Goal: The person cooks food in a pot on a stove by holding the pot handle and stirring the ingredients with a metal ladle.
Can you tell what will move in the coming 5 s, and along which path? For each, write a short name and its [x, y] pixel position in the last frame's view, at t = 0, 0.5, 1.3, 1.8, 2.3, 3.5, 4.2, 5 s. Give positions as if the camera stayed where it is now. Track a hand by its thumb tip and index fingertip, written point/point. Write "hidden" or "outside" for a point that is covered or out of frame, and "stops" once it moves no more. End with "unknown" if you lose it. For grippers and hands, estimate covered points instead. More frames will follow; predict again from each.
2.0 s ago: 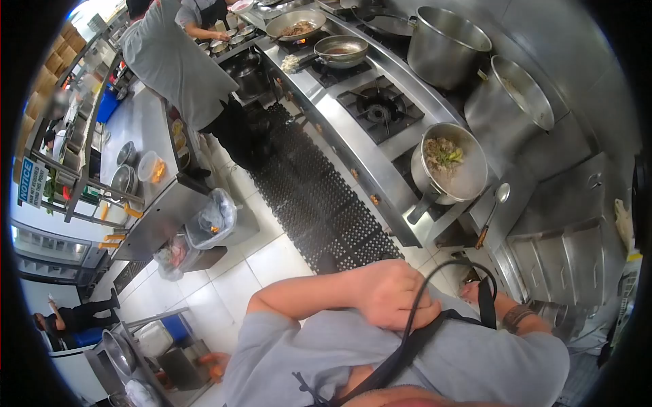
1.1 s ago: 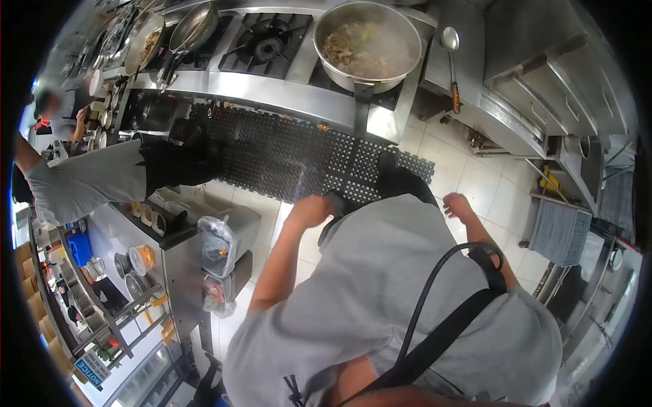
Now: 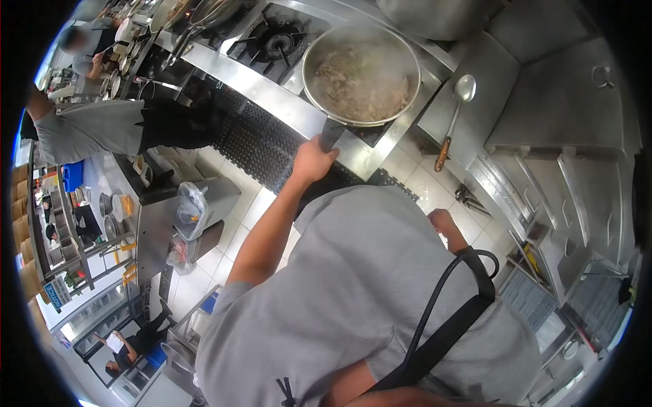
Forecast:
metal ladle with wooden handle: [454, 120] [454, 120] [454, 120] [454, 120] [454, 120] [381, 82] [451, 132] [448, 132]
left hand: [336, 151]/[326, 143] [336, 151]/[329, 145] [339, 153]/[328, 143] [339, 152]/[330, 142] [338, 152]/[330, 143] [313, 146]/[309, 134] [253, 195]/[250, 203] [290, 197]/[287, 197]
right hand: [430, 218]/[426, 219] [433, 198]/[433, 200] [430, 201]/[429, 202] [429, 200]/[428, 202] [456, 168]/[442, 170] [381, 118]/[385, 99] [427, 169]/[424, 175] [454, 182]/[444, 187]

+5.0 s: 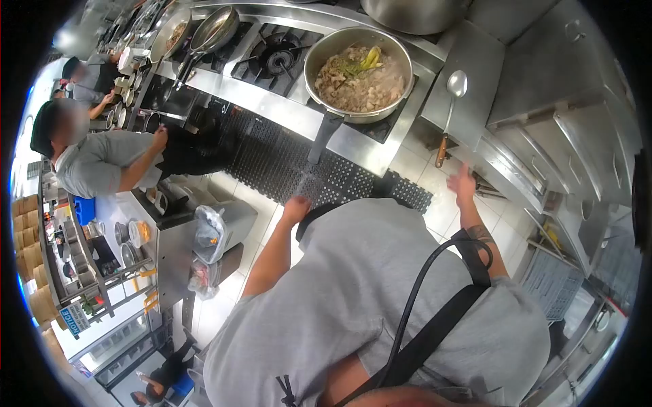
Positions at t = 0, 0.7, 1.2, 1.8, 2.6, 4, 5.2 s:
left hand: [309, 202]/[306, 203] [293, 259]/[292, 255] [287, 260]/[288, 261] [293, 245]/[294, 247] [291, 252]/[290, 257] [288, 251]/[288, 256] [296, 249]/[296, 250]
right hand: [464, 164]/[456, 171] [375, 215]/[376, 221] [398, 237]/[401, 240] [400, 235]/[403, 239] [395, 239]/[396, 241] [398, 233]/[400, 233] [401, 242]/[401, 245]

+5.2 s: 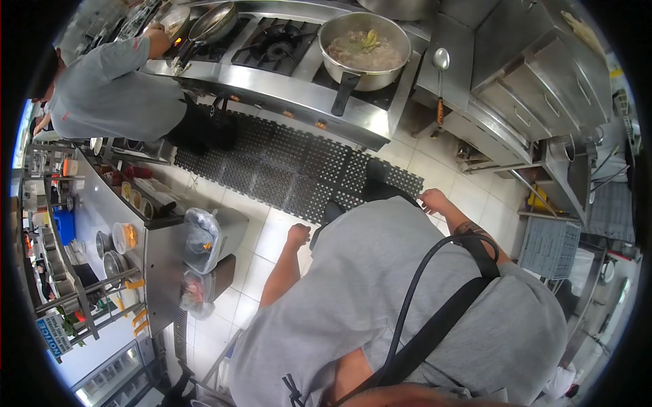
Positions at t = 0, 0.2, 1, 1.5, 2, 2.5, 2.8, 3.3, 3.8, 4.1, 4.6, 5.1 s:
metal ladle with wooden handle: [440, 88] [440, 88] [440, 88] [443, 81] [424, 39] [390, 53] [398, 62] [393, 37] [400, 59] [387, 68] [395, 31] [389, 42]
left hand: [310, 229]/[309, 232] [309, 231]/[308, 234] [327, 169]/[324, 176] [346, 85]/[345, 93] [359, 87]/[355, 92] [350, 94]/[348, 92] stops
right hand: [421, 197]/[421, 202] [424, 193]/[424, 197] [454, 110]/[442, 120] [448, 96]/[444, 100] [450, 45]/[449, 37] [401, 38]/[405, 41] [406, 52]/[413, 53] [414, 21]/[418, 24] [410, 41]/[414, 43] [395, 53]/[396, 57] [407, 19]/[409, 23] [406, 30]/[408, 33]

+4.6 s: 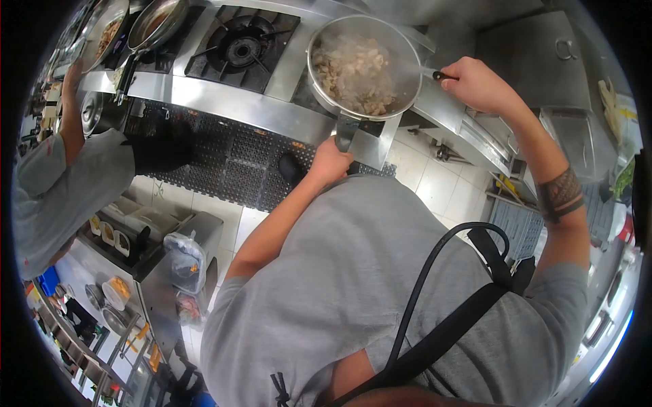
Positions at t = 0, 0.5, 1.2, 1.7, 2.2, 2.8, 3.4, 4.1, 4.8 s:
metal ladle with wooden handle: [416, 70] [400, 73] [397, 72] [405, 47] [424, 60] [395, 79] [416, 99] [435, 89] [454, 95]
left hand: [350, 155]/[346, 147] [349, 155]/[347, 148] [348, 154]/[345, 148] [348, 153]/[345, 148] [347, 154]/[344, 146] [352, 155]/[349, 146] [348, 152]/[339, 142] [364, 149]/[351, 141] [349, 151]/[338, 140]
right hand: [450, 85]/[448, 85] [436, 84]/[437, 85] [420, 61]/[423, 65] [467, 73]/[447, 52] [474, 99]/[456, 75] [438, 100]/[416, 85] [446, 119]/[435, 102] [451, 123]/[451, 109] [439, 119]/[442, 122]

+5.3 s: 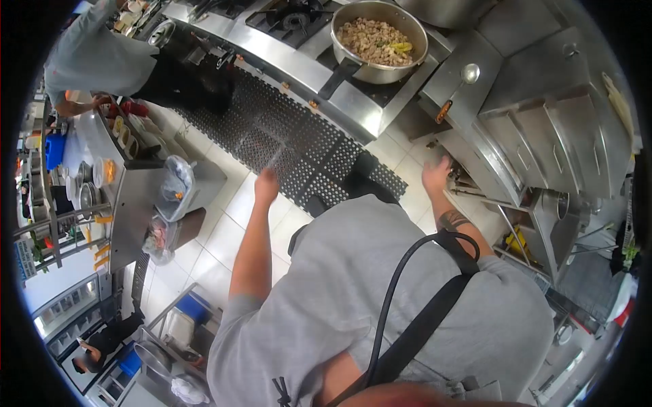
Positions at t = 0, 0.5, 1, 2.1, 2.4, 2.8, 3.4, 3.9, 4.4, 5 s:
left hand: [274, 176]/[273, 174] [277, 271]/[276, 270] [273, 237]/[275, 236] [274, 246]/[274, 247] [279, 259]/[276, 260] [274, 255]/[275, 254] [277, 255]/[277, 254] [278, 254]/[278, 253] [277, 267]/[276, 264] [287, 278]/[286, 276]
right hand: [427, 162]/[446, 157] [396, 216]/[404, 210] [358, 199]/[362, 196] [376, 209]/[379, 213] [386, 212]/[386, 214] [374, 201]/[372, 203] [390, 213]/[389, 213] [382, 207]/[381, 209] [377, 208]/[379, 210] [353, 198]/[353, 199]

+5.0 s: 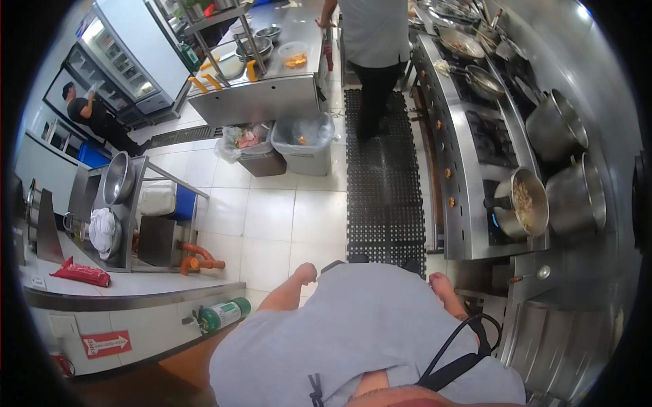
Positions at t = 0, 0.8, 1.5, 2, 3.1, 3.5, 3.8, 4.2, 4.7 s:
left hand: [313, 280]/[313, 278] [340, 262]/[339, 261] [351, 257]/[351, 255] [324, 265]/[321, 268] [323, 261]/[321, 264] [332, 264]/[328, 266] stops
right hand: [432, 278]/[429, 279] [427, 313]/[424, 314] [435, 303]/[432, 304] [434, 297]/[431, 296] [431, 303]/[429, 303] [434, 297]/[432, 298] [433, 300]/[430, 301] stops

